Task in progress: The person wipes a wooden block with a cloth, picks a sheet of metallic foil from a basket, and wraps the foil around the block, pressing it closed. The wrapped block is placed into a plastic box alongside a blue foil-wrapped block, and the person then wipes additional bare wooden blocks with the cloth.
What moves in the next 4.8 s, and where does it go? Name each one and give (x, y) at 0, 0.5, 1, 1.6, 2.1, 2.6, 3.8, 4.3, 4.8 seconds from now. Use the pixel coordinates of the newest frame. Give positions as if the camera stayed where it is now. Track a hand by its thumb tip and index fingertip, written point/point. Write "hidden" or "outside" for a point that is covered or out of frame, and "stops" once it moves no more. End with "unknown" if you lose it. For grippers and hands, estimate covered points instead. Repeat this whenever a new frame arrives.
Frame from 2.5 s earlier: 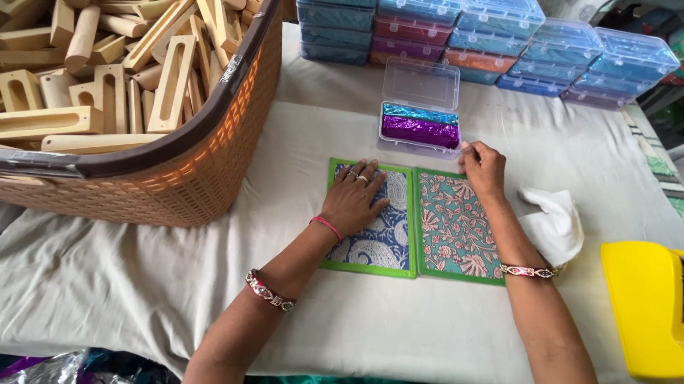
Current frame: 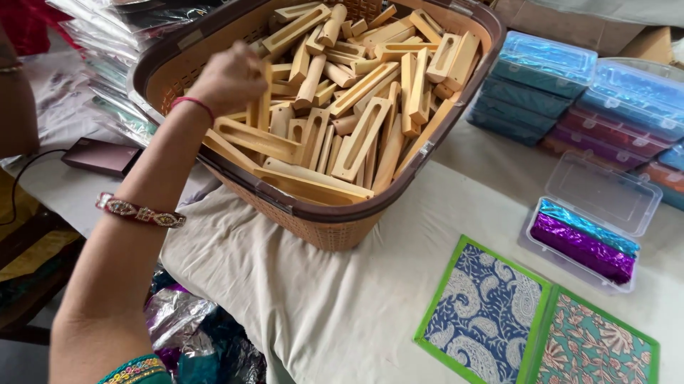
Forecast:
white cloth: hidden hidden hidden outside outside outside (581, 300) (520, 307) (564, 298)
slotted wooden block: (259, 98) (287, 133) (295, 88) (603, 334) (595, 326) (538, 309) (535, 303) (546, 306) (534, 311)
slotted wooden block: (258, 141) (277, 149) (296, 97) (584, 349) outside stops
left hand: (263, 87)/(252, 62) (281, 156)/(302, 94) (286, 103)/(285, 82) (632, 344)/(680, 309) (643, 346)/(636, 307) (510, 346)/(502, 302) (501, 325)/(495, 311) (492, 323)/(503, 305) (507, 338)/(509, 302)

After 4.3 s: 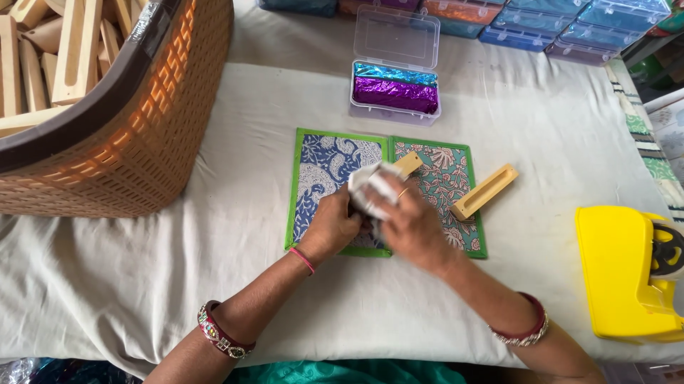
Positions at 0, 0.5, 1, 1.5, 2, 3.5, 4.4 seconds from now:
white cloth: (373, 188) (404, 163) (416, 172) (382, 188) (391, 180) (399, 181) (409, 162)
slotted wooden block: (393, 176) (385, 186) (386, 177) (398, 170) (385, 176) (383, 176) (380, 180)
left hand: (359, 214)/(362, 194) (373, 220)/(365, 188) (376, 199)/(372, 182) (368, 218)/(371, 208) (374, 200)/(373, 200) (357, 193)/(368, 199) (353, 189)/(361, 210)
right hand: (386, 211)/(372, 185) (411, 185)/(407, 161) (424, 181)/(414, 152) (395, 208)/(380, 191) (406, 197)/(397, 171) (410, 196)/(399, 182) (409, 181)/(407, 150)

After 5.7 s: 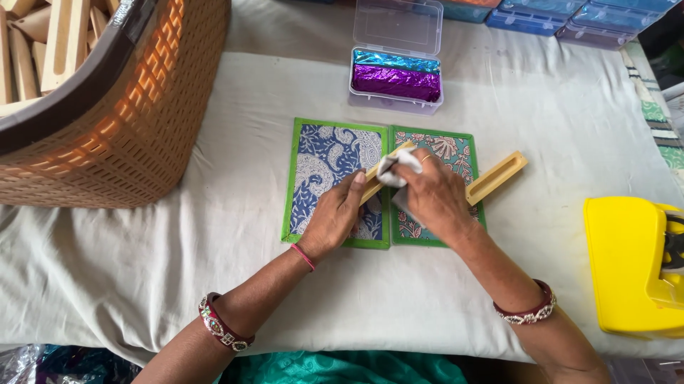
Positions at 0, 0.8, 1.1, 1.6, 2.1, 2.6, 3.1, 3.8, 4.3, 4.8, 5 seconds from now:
white cloth: (398, 171) (387, 174) (365, 184) (368, 181) (417, 159) (373, 182) (433, 175) (388, 183) (412, 181) (359, 201) (380, 194)
slotted wooden block: (383, 174) (366, 179) (383, 171) (388, 165) (374, 168) (383, 154) (393, 174) (369, 188) (381, 187) (377, 168) (377, 185)
left hand: (360, 176)/(363, 177) (336, 172)/(354, 182) (336, 173)/(355, 186) (336, 159)/(355, 194) (346, 167)/(360, 198) (347, 169)/(361, 199) (354, 166)/(374, 187) (337, 166)/(369, 173) (367, 184)/(372, 178) (326, 163)/(365, 172) (348, 172)/(360, 198)
right hand: (408, 178)/(396, 167) (398, 194)/(383, 167) (384, 204)/(364, 184) (388, 202)/(369, 175) (428, 169)/(417, 140) (392, 203)/(365, 182) (432, 164)/(432, 143) (391, 206)/(376, 188) (420, 176)/(409, 155) (374, 227)/(351, 210) (401, 205)/(377, 189)

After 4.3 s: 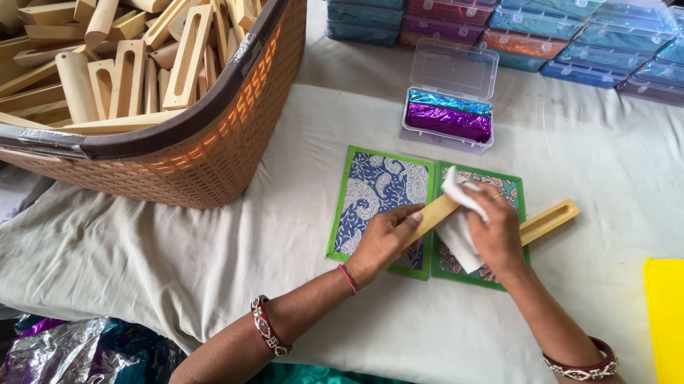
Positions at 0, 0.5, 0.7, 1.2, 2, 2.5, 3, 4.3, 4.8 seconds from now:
white cloth: (460, 215) (408, 228) (427, 223) (452, 215) (473, 216) (437, 246) (466, 231) (429, 275) (449, 231)
slotted wooden block: (430, 217) (426, 199) (425, 215) (424, 211) (432, 205) (445, 204) (435, 209) (416, 205) (425, 224)
left hand: (417, 212)/(420, 208) (379, 188)/(414, 201) (399, 199)/(406, 226) (405, 222)/(404, 176) (410, 223)/(403, 178) (408, 234)/(423, 183) (415, 226)/(405, 173) (409, 198)/(426, 191) (421, 214)/(418, 240)
right hand: (469, 212)/(459, 190) (419, 255)/(399, 234) (447, 237)/(426, 218) (462, 222)/(452, 196) (486, 213)/(470, 200) (447, 240)/(424, 224) (476, 226)/(454, 206) (427, 244)/(425, 237) (455, 231)/(461, 197)

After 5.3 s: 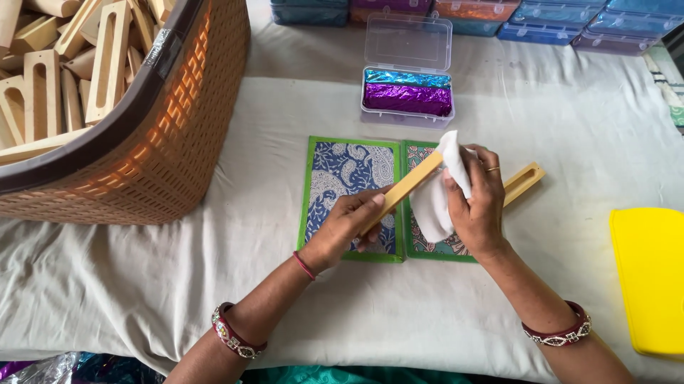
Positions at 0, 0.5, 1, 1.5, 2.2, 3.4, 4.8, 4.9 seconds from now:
white cloth: (439, 192) (388, 204) (431, 198) (402, 210) (404, 215) (397, 214) (419, 203) (409, 213)
slotted wooden block: (406, 186) (394, 191) (382, 186) (388, 193) (391, 195) (391, 203) (391, 201) (387, 198)
left hand: (378, 194)/(395, 196) (360, 190)/(370, 230) (363, 188)/(370, 189) (370, 190)/(380, 200) (369, 191)/(382, 208) (368, 195)/(384, 211) (381, 208)/(387, 194) (376, 205)/(381, 191)
right hand: (444, 174)/(449, 154) (392, 231)/(377, 207) (445, 188)/(426, 168) (408, 221)/(394, 202) (412, 222)/(398, 204) (408, 239)/(391, 221) (414, 212)/(407, 189) (403, 226)/(396, 201)

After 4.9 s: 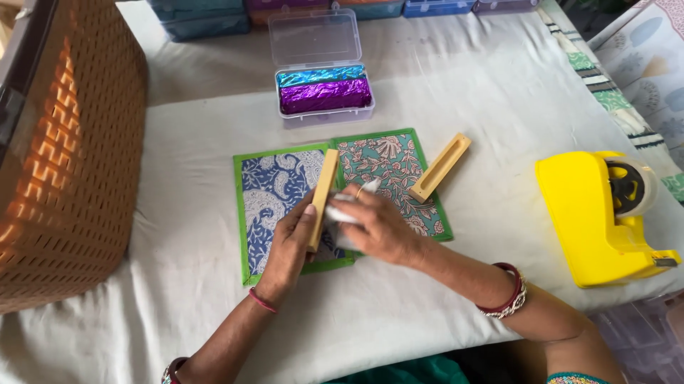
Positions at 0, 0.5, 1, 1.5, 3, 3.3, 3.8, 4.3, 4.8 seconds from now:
white cloth: (346, 208) (324, 216) (364, 203) (320, 208) (341, 213) (357, 198) (356, 202) (346, 216) (343, 179)
slotted wooden block: (323, 198) (340, 183) (329, 203) (325, 198) (302, 198) (310, 180) (332, 183) (339, 183) (330, 196)
left hand: (311, 208)/(316, 192) (292, 198)/(326, 216) (330, 222)/(312, 188) (319, 224)/(310, 190) (282, 194)/(281, 190) (288, 202)/(277, 178) (312, 228)/(315, 196) (313, 228)/(320, 195) (324, 225)/(312, 188)
right hand: (343, 223)/(331, 200) (335, 252)/(317, 227) (363, 177)/(358, 153) (331, 236)/(325, 197) (348, 205)/(334, 171) (364, 183)/(358, 160) (366, 188)/(349, 178) (352, 213)/(332, 209) (352, 199)/(336, 178)

